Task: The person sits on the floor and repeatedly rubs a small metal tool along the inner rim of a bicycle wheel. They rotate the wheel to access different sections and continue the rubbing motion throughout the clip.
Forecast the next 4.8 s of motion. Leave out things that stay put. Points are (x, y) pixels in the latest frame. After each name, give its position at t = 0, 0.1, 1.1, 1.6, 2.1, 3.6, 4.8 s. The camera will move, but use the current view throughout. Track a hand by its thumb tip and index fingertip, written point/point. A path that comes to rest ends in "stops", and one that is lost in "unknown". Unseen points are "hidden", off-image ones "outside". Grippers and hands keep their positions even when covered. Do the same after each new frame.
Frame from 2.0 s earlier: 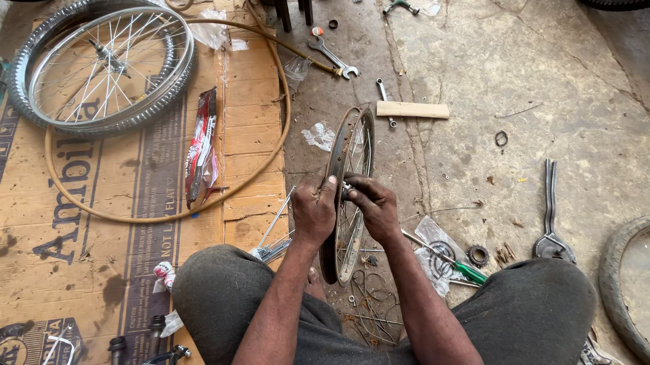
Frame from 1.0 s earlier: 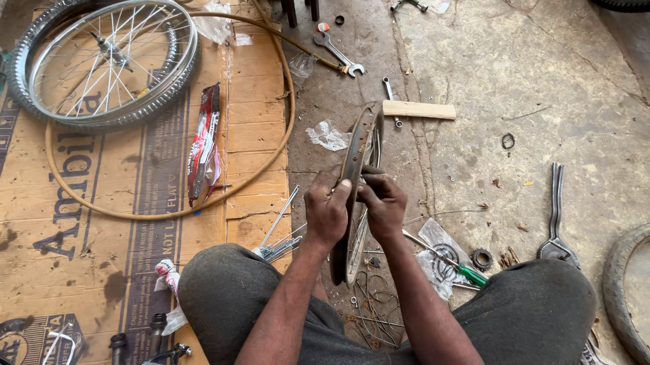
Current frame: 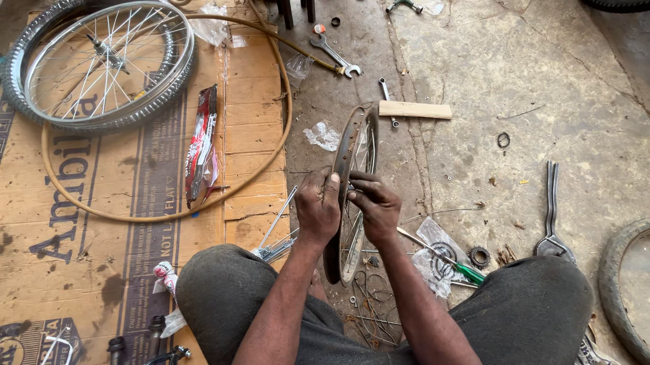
left hand: (332, 174)/(333, 169) (333, 177)/(334, 172) (343, 180)/(341, 170) (340, 178)/(338, 172) (331, 171)/(337, 168) (339, 182)/(341, 179) (358, 210)/(349, 188)

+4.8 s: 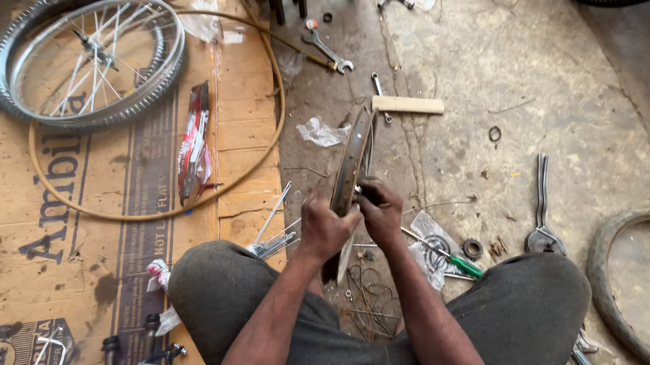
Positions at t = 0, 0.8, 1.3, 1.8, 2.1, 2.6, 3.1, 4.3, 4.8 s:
small shiny metal tool: (357, 189) (350, 190) (345, 191) hidden hidden hidden hidden (360, 202) (357, 198)
left hand: (354, 207)/(345, 185) (347, 187)/(347, 171) (332, 180)/(333, 173) (339, 183)/(342, 166) (337, 185)/(339, 170) (339, 178)/(339, 165) (343, 185)/(343, 170) (346, 187)/(346, 175) (344, 190)/(348, 179)
right hand: (356, 197)/(357, 185) (363, 179)/(350, 175) (339, 199)/(346, 191) (351, 200)/(340, 174) (339, 204)/(339, 180) (338, 180)/(347, 184) (352, 203)/(355, 191) (341, 186)/(350, 190) (342, 188)/(350, 190)

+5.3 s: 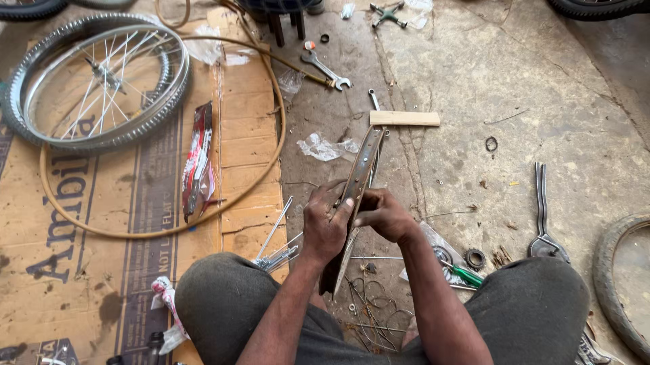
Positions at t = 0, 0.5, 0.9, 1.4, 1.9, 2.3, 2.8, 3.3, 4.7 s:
left hand: (348, 202)/(351, 183) (334, 208)/(340, 184) (334, 208)/(342, 194) (348, 201)/(345, 187) (342, 200)/(342, 184) (345, 198)/(343, 183) (334, 213)/(338, 183) (340, 214)/(346, 185) (342, 204)/(343, 211)
right hand: (351, 221)/(347, 207) (342, 210)/(348, 207) (341, 196)/(349, 187) (363, 212)/(344, 196) (346, 216)/(346, 194) (347, 199)/(355, 202) (357, 205)/(353, 201) (361, 214)/(348, 188) (344, 192)/(343, 188)

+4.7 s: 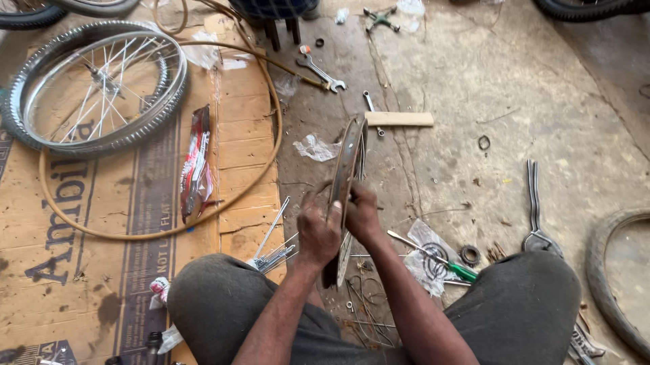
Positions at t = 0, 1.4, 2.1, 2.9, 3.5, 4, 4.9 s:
rusty spoked bicycle wheel: (345, 201) (337, 205) (340, 207) (343, 210) (340, 207) stops
left hand: (334, 204)/(336, 211) (325, 186)/(323, 180) (333, 191)/(327, 188) (337, 194)/(334, 183) (336, 191)/(329, 175) (330, 192)/(325, 180) (327, 192)/(318, 179)
right hand: (337, 192)/(336, 189) (337, 196)/(331, 182) (329, 199)/(331, 202) (339, 198)/(350, 203) (340, 204)/(346, 186) (336, 202)/(342, 196) (338, 208)/(335, 202)

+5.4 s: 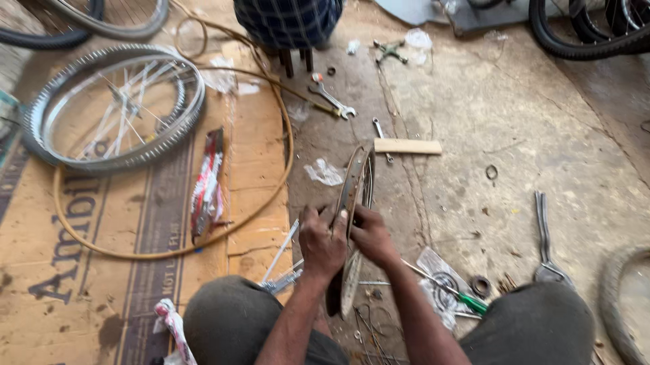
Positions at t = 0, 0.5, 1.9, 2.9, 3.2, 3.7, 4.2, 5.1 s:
rusty spoked bicycle wheel: (350, 231) (352, 232) (348, 225) (350, 228) (350, 228) (352, 230) (358, 230) (369, 220)
left hand: (341, 215)/(339, 206) (342, 216)/(341, 205) (335, 213)/(327, 203) (340, 216)/(335, 206) (342, 216)/(338, 204) (343, 222)/(341, 204) (349, 228)/(353, 215) (364, 256)/(358, 245)
right hand: (341, 223)/(340, 214) (342, 218)/(352, 206) (343, 222)/(346, 211) (337, 209)/(344, 220) (351, 224)/(352, 216) (357, 223)/(357, 215) (379, 219)/(378, 220) (367, 214)/(364, 207)

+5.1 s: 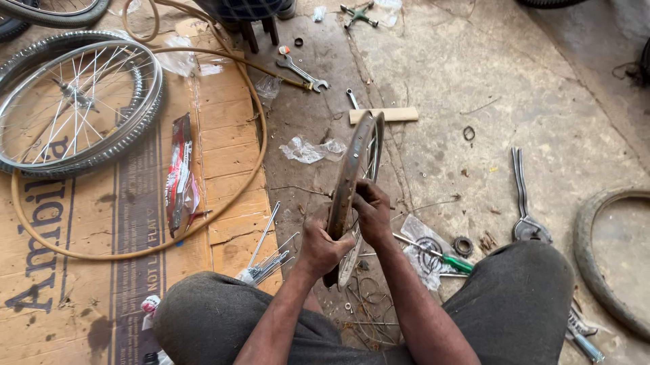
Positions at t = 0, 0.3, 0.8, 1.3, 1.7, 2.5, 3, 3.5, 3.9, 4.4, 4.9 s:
rusty spoked bicycle wheel: (353, 200) (354, 204) (350, 206) (340, 198) (335, 209) (335, 208) (336, 212) (337, 209) (333, 207) stops
small shiny metal tool: hidden hidden (364, 188) (344, 195) hidden hidden hidden hidden hidden hidden hidden
left hand: (350, 236)/(344, 226) (353, 235)/(346, 226) (347, 226)/(344, 211) (330, 190)/(331, 183) (320, 202)/(321, 186) (328, 194)/(324, 185) (329, 197)/(329, 185) (326, 203)/(322, 185) (318, 201)/(322, 193) (317, 200)/(316, 185) (314, 206)/(302, 178)
right hand: (351, 193)/(348, 187) (353, 198)/(350, 194) (362, 196)/(363, 189) (345, 207)/(348, 196) (340, 204)/(335, 192) (340, 199)/(331, 191) (340, 195)/(327, 194) (330, 197)/(327, 193) (336, 199)/(330, 186) (332, 195)/(324, 180) (325, 200)/(316, 187)

